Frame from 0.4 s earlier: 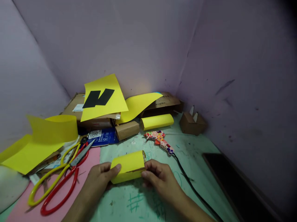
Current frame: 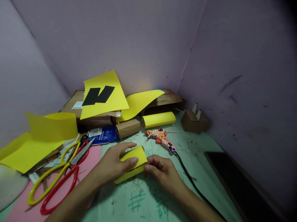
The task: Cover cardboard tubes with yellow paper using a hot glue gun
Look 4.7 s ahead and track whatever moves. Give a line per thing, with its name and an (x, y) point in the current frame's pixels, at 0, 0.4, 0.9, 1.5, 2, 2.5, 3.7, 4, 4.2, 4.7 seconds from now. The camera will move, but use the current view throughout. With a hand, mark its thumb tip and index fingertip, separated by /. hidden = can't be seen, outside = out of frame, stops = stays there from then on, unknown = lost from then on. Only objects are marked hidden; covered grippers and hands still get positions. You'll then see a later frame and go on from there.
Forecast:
cardboard tube wrapped in yellow paper: (132, 163) (134, 163) (138, 163) (138, 163) (132, 167) (132, 167) (132, 167) (131, 167) (131, 167) (134, 168)
left hand: (138, 159)/(137, 148) (139, 158)/(139, 148) (138, 163)/(137, 150) (140, 162)/(139, 150) (119, 163)/(109, 180) (128, 171)/(123, 178) (130, 168)/(120, 179) (130, 168)/(121, 176) (127, 167)/(119, 177) (129, 167)/(118, 183)
right hand: (144, 166)/(145, 170) (146, 167)/(147, 164) (151, 161)/(150, 164) (141, 170)/(146, 167) (141, 169)/(146, 169) (141, 171)/(145, 172) (151, 172)/(151, 175) (150, 170)/(151, 173) (147, 169)/(151, 171) (149, 164)/(154, 165)

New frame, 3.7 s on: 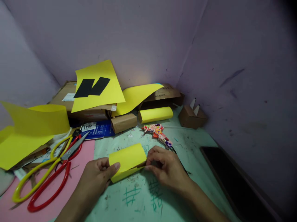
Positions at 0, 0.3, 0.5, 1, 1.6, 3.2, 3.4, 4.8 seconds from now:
large notched yellow paper sheet: (30, 131) (30, 131) (30, 131) (30, 131) (30, 131) (18, 106) (21, 67) (72, 141)
left hand: (125, 163)/(114, 174) (125, 163)/(116, 172) (122, 162)/(113, 172) (124, 162)/(112, 178) (121, 161)/(110, 176) outside outside (36, 140)/(40, 144)
right hand: (147, 167)/(147, 169) (146, 165)/(147, 168) (143, 164)/(147, 166) (144, 159)/(150, 160) (142, 158)/(139, 158) unknown

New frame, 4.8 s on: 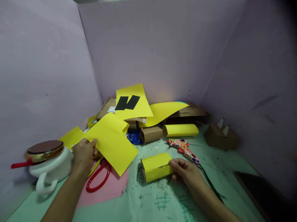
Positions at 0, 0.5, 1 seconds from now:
large notched yellow paper sheet: (111, 142) (113, 148) (115, 158)
right hand: (167, 159)/(168, 166) (186, 162)/(181, 164) (128, 176)/(131, 183)

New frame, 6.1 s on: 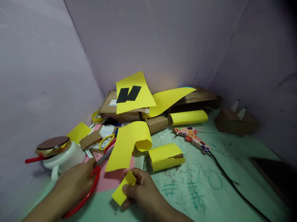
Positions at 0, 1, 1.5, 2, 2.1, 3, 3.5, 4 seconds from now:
cardboard tube wrapped in yellow paper: (166, 157) (166, 157) (166, 157) (166, 157) (166, 157) (173, 155) (167, 159) (165, 161)
red-handled scissors: (91, 189) (99, 170) stops
large notched yellow paper sheet: (128, 143) (130, 126) (131, 148) stops
small yellow paper strip: (124, 188) (140, 199) (168, 197) (125, 140) (128, 141) (125, 157) stops
right hand: (123, 191)/(121, 181) outside unknown

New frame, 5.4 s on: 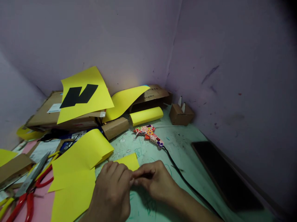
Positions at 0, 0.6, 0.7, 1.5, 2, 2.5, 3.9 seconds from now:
cardboard tube wrapped in yellow paper: (127, 165) (127, 165) (127, 165) (124, 171) (124, 171) (122, 175) (114, 170)
left hand: (127, 179)/(132, 185) (130, 174)/(130, 184) (130, 174)/(130, 185) (116, 187)/(121, 188) (119, 179)/(120, 188) (95, 174)/(84, 201) (103, 174)/(91, 199)
right hand: (130, 183)/(126, 177) (135, 180)/(132, 175) (135, 178)/(133, 175) (133, 180)/(132, 179) (130, 184)/(133, 180) (131, 181)/(133, 181) (148, 150)/(150, 148)

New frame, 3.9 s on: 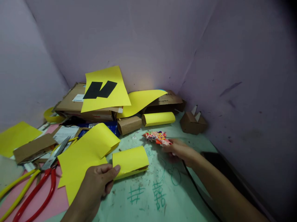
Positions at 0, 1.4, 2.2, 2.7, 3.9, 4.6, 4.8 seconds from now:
cardboard tube wrapped in yellow paper: (130, 162) (122, 154) stops
floral hot glue gun: (158, 139) (154, 170) (154, 170) (157, 167) (162, 161) (157, 167) (158, 166)
left hand: (122, 164)/(110, 183) (115, 162)/(107, 186) (115, 162)/(106, 187) (115, 161)/(103, 187) stops
right hand: (161, 150)/(163, 148) (158, 186)/(154, 168) (155, 183)/(147, 173) (158, 179)/(150, 170) (162, 172)/(158, 166) (159, 179)/(149, 166) (159, 179)/(150, 164)

